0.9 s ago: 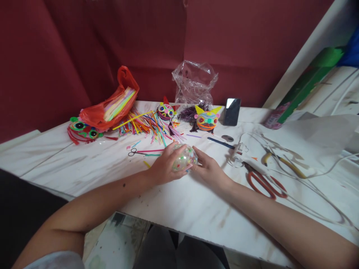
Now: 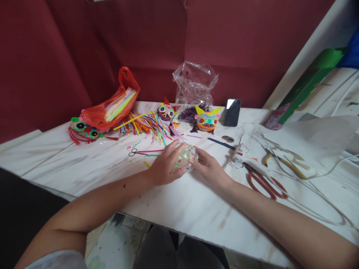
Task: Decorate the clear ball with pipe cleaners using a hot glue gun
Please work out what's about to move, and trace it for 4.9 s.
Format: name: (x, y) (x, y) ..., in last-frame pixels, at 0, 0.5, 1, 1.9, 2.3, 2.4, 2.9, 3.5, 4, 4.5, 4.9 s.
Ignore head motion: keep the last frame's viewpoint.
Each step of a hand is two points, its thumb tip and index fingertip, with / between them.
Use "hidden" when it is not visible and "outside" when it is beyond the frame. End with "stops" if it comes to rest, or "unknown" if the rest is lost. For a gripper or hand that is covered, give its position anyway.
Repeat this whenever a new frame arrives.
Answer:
left hand: (185, 169)/(186, 145) (184, 165)/(185, 146) (184, 166)/(185, 147) (184, 165)/(186, 146) (187, 173)/(185, 146) (187, 173)/(185, 147) (185, 174)/(183, 148) (182, 176)/(184, 152) (180, 177)/(181, 154) (181, 177)/(183, 155) (185, 175)/(183, 146)
right hand: (190, 159)/(188, 146) (188, 159)/(186, 149) (188, 161)/(188, 147) (189, 162)/(190, 147) (186, 164)/(191, 149) (185, 166)/(191, 150) (192, 158)/(191, 147) (194, 156)/(193, 148) (196, 156)/(192, 149) (197, 156)/(194, 149) (191, 158)/(191, 146)

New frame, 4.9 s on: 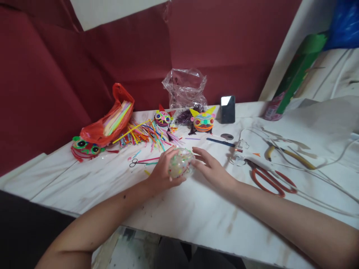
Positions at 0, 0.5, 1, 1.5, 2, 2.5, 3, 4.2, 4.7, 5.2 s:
clear ball with colorful bits: (181, 164) (183, 164) (183, 166) (183, 165) (185, 166) (185, 164) (187, 165) (181, 161) (175, 156) (174, 156)
left hand: (185, 181)/(179, 151) (187, 180)/(179, 151) (187, 178)/(183, 153) (188, 178)/(183, 153) (190, 182)/(184, 153) (189, 180)/(183, 152) (192, 182)/(185, 153) (182, 173)/(175, 148) (171, 157)/(173, 143) unknown
right hand: (189, 162)/(189, 149) (186, 168)/(187, 151) (188, 166)/(189, 155) (187, 166)/(189, 155) (188, 169)/(189, 155) (186, 172)/(190, 153) (188, 170)/(190, 152) (195, 150)/(197, 140) unknown

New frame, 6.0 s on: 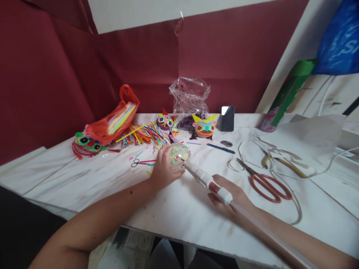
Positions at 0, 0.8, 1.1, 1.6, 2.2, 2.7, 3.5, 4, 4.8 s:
white hot glue gun: (209, 183) (209, 190) (210, 191) (213, 189) (217, 182) (222, 177) (211, 194) (214, 191) (219, 183)
right hand: (213, 191)/(210, 193) (213, 193)/(210, 198) (214, 193)/(212, 199) (215, 193)/(213, 197) (213, 191)/(214, 193) (221, 187)/(220, 193) (213, 198)/(215, 204) (215, 196)/(215, 201) (218, 191)/(218, 196)

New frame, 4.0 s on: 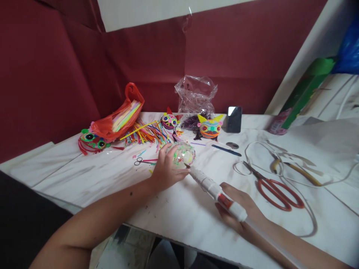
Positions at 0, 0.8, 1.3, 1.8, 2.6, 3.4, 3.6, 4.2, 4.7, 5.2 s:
clear ball with colorful bits: (182, 156) (182, 157) (182, 156) (182, 156) (181, 156) (187, 161) (189, 161) (200, 160) (201, 160) (204, 162)
white hot glue gun: (218, 194) (224, 187) (215, 198) (217, 199) hidden (260, 162) (259, 161) (261, 167) stops
left hand: (187, 169)/(178, 147) (184, 169)/(177, 146) (188, 171)/(179, 147) (188, 170)/(178, 146) (187, 171)/(178, 147) (189, 174)/(183, 148) (192, 175)/(186, 148) (202, 173)/(200, 150) (204, 174)/(202, 151) (201, 177)/(205, 153)

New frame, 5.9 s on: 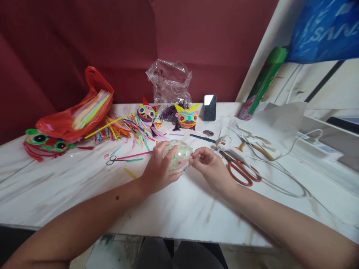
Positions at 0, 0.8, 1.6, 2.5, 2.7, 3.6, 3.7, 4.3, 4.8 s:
clear ball with colorful bits: (178, 156) (181, 160) (182, 157) (175, 157) (173, 157) (168, 153) stops
white hot glue gun: (230, 152) (230, 152) (230, 152) (230, 152) (230, 152) (230, 147) (229, 146) (213, 155) (210, 158)
left hand: (179, 170)/(179, 148) (181, 177)/(177, 146) (186, 178)/(177, 145) (175, 162)/(169, 143) (173, 160)/(167, 143) (169, 155)/(162, 140) stops
right hand: (188, 159)/(194, 158) (189, 160)/(186, 155) (189, 159)/(187, 155) (192, 152)/(189, 148) (195, 152)/(196, 154) (227, 150)/(232, 148) (225, 149)/(232, 148) (212, 168)/(203, 169) (210, 171)/(202, 173)

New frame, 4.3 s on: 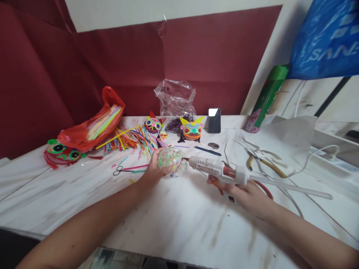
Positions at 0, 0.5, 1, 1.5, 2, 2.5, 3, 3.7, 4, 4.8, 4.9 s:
white hot glue gun: (218, 170) (215, 173) (216, 170) (217, 171) (215, 175) (215, 178) (214, 180) (215, 179) stops
right hand: (218, 183)/(209, 184) (216, 186)/(208, 188) (217, 183)/(211, 186) (220, 184)/(212, 188) (219, 189)/(212, 193) (217, 190)/(212, 193) (215, 192)/(212, 195) (218, 190)/(214, 194) stops

